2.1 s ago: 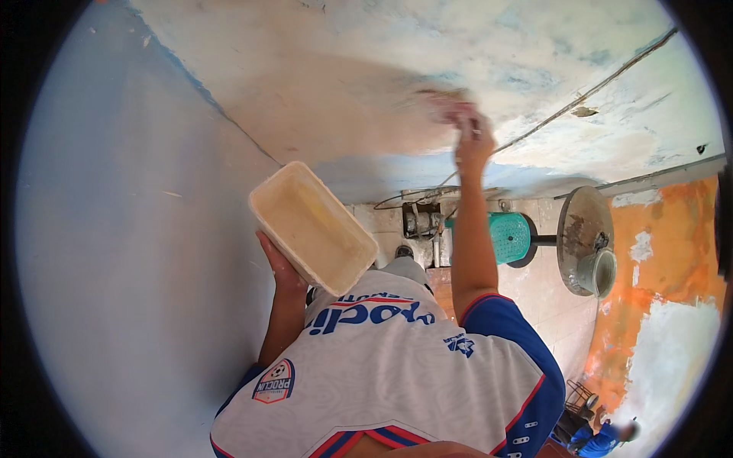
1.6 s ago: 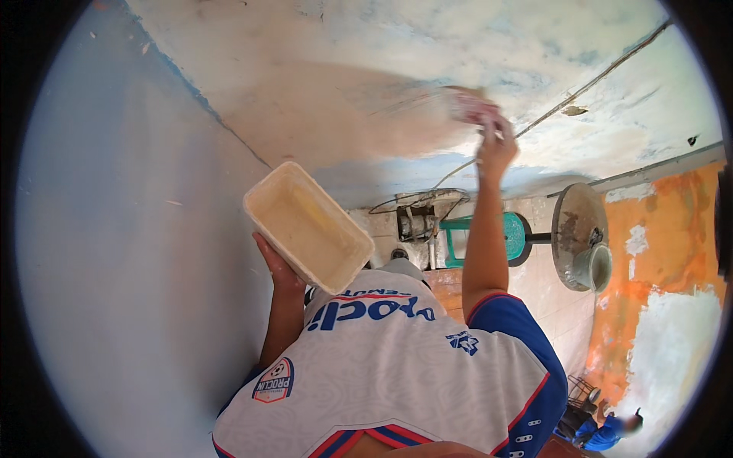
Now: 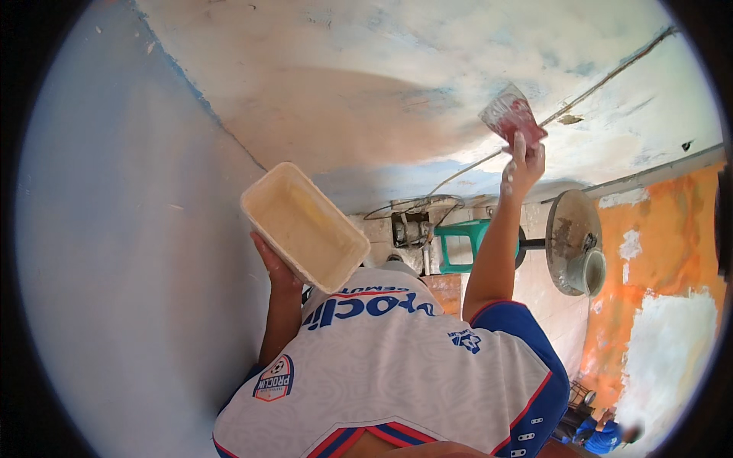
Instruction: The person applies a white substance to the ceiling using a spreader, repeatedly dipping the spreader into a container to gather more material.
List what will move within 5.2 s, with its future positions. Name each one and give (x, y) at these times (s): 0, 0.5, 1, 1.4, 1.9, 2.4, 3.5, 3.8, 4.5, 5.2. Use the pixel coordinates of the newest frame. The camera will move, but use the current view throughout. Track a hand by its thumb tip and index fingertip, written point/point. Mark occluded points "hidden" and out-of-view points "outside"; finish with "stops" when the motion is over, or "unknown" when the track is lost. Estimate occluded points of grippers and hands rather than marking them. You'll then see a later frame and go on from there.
cream plastic tub: (305, 227) (304, 228) (304, 229) (303, 230) (304, 230) (304, 233) (371, 220) (414, 211) (481, 216) (478, 206)
red putty spreader: (512, 117) (517, 109) (512, 110) (521, 106) (552, 119) (548, 109) (594, 109) (555, 178) (558, 208) (550, 232)
right hand: (518, 134)/(518, 133) (517, 129)/(517, 126) (515, 133)/(517, 129) (529, 120)/(529, 119) (553, 136)/(548, 137) (555, 124)/(550, 127) (593, 131)/(591, 133) (570, 187)/(580, 193) (567, 213)/(572, 199) (556, 241)/(551, 244)

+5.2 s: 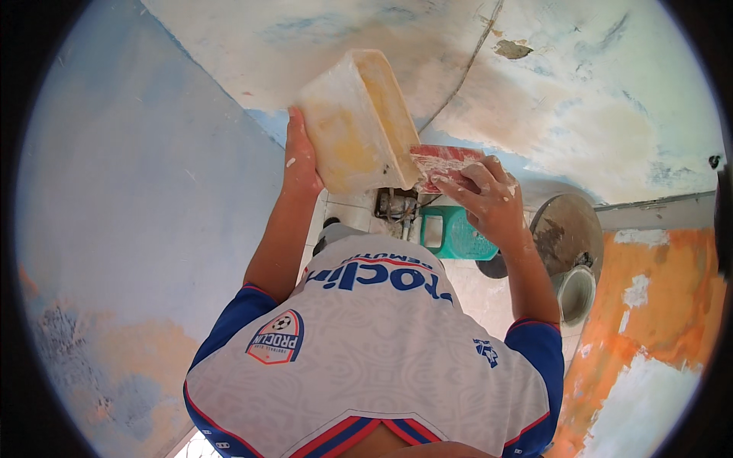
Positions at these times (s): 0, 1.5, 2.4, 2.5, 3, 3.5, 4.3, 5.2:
cream plastic tub: (359, 126) (310, 92) (297, 115) (298, 113) (297, 113) (270, 138) (263, 143) (247, 159)
red putty spreader: (447, 167) (363, 81) (332, 72) (329, 70) (324, 68) (326, 63) (457, 35) (447, 44)
left hand: (293, 108)/(329, 101) (261, 80)/(294, 80) (256, 84)/(289, 90) (257, 87)/(292, 92) (261, 89)/(297, 95) (232, 124)/(260, 123) (224, 137)/(249, 131) (209, 162)/(232, 150)
right hand: (465, 188)/(441, 179) (383, 109)/(351, 100) (343, 103)/(317, 84) (341, 101)/(313, 84) (340, 94)/(310, 80) (335, 76)/(336, 65) (464, 46)/(465, 44) (457, 53)/(461, 51)

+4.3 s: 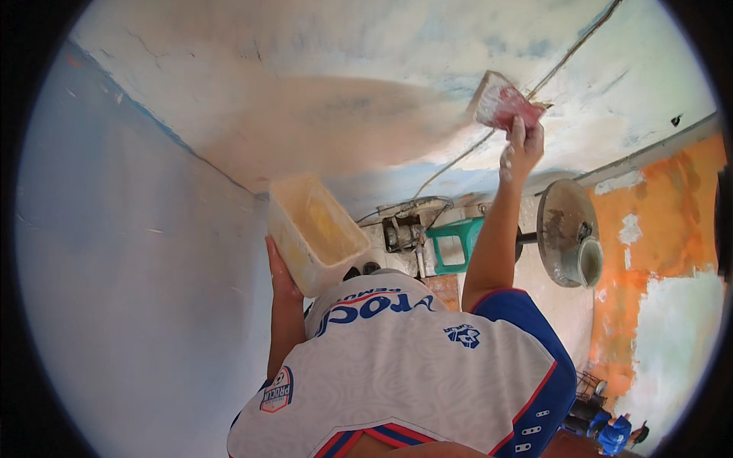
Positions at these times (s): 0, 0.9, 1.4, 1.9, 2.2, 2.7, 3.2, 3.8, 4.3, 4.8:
cream plastic tub: (315, 234) (304, 255) (301, 252) (304, 242) (297, 239) (294, 241) stops
red putty spreader: (505, 104) (491, 109) (477, 102) (441, 122) (505, 95) (518, 105) (495, 98) (408, 123) (417, 126) (435, 108)
left hand: (267, 239)/(290, 224) (263, 272)/(280, 250) (258, 271)/(275, 249) (259, 256)/(279, 235) (251, 254)/(271, 235) stops
right hand: (514, 116)/(512, 112) (502, 119)/(502, 114) (487, 115)/(492, 107) (441, 131)/(442, 123) (511, 112)/(515, 108) (527, 125)/(527, 122) (500, 121)/(503, 118) (414, 132)/(411, 130) (426, 135)/(429, 127) (448, 133)/(448, 132)

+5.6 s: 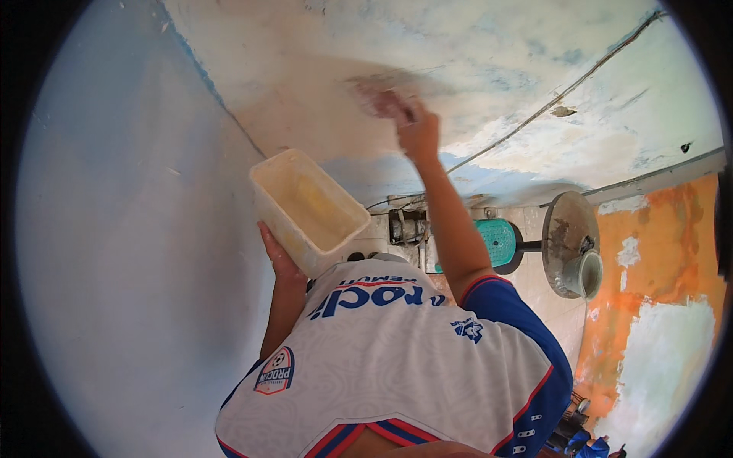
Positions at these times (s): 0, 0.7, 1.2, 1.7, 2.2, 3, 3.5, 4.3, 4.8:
cream plastic tub: (307, 211) (306, 210) (331, 210) (375, 230) (424, 225) (455, 223) (438, 220) (435, 229) (393, 214)
red putty spreader: (383, 101) (514, 99) (495, 93) (484, 89) (550, 173) (560, 216) (523, 246) (491, 227) (446, 213)
left hand: (260, 225)/(283, 204) (263, 225)/(285, 204) (307, 228)/(323, 202) (360, 247)/(376, 218) (390, 232)/(399, 201) (407, 229)/(427, 188) (388, 228)/(414, 192) (383, 254)/(396, 210) (330, 233)/(358, 190)
right hand: (394, 107)/(400, 106) (519, 110)/(520, 109) (500, 100)/(502, 97) (491, 100)/(494, 88) (562, 178)/(565, 162) (573, 218)/(580, 222) (530, 263)/(540, 248) (502, 233)/(505, 213) (457, 219)/(457, 190)

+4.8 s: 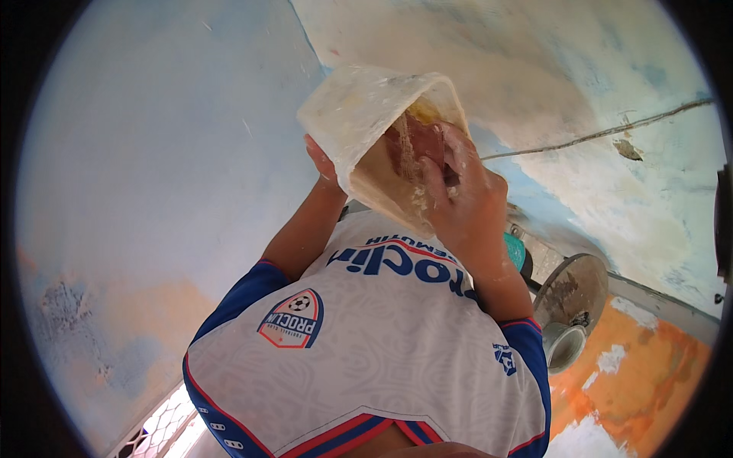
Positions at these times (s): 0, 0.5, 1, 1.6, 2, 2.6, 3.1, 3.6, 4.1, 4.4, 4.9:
cream plastic tub: (383, 140) (346, 110) (326, 106) (325, 106) (323, 105) (326, 103) (330, 88) (331, 85) (338, 80) (328, 93) (315, 97)
red putty spreader: (417, 147) (339, 107) (304, 95) (310, 97) (310, 98) (316, 98) (374, 111) (388, 121) (445, 57) (462, 31) (501, 53)
left hand: (309, 126)/(359, 100) (288, 99)/(335, 80) (273, 92)/(320, 75) (269, 88)/(317, 74) (270, 87)/(317, 71) (269, 88)/(310, 68) (270, 80)/(311, 60) (273, 79)/(310, 65) (276, 76)/(313, 63) (268, 89)/(302, 77) (253, 94)/(286, 78)
right hand: (429, 162)/(441, 127) (352, 123)/(352, 90) (323, 111)/(319, 85) (324, 113)/(318, 85) (330, 119)/(328, 92) (338, 123)/(356, 88) (392, 137)/(404, 111) (412, 154)/(409, 122) (457, 75)/(463, 68) (482, 45)/(491, 38) (508, 66)/(514, 62)

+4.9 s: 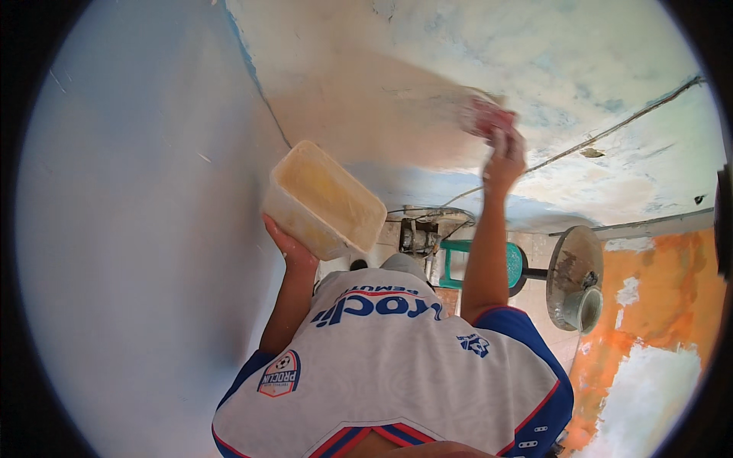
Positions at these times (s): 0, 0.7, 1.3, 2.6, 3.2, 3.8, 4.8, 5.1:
cream plastic tub: (325, 203) (333, 200) (321, 205) (335, 210) (333, 209) (340, 211) (330, 221) (314, 215)
red putty spreader: (487, 118) (407, 115) (499, 117) (535, 123) (447, 117) (533, 128) (521, 128) (433, 114)
left hand: (262, 216)/(285, 188) (269, 215)/(295, 188) (259, 221)/(284, 192) (271, 219)/(296, 194) (270, 220)/(297, 193) (278, 227)/(299, 197) (273, 231)/(298, 201) (257, 226)/(283, 196)
right hand: (496, 129)/(499, 123) (440, 127)/(443, 118) (500, 132)/(500, 128) (534, 138)/(532, 131) (483, 132)/(484, 126) (538, 142)/(540, 135) (520, 141)/(518, 137) (454, 128)/(457, 123)

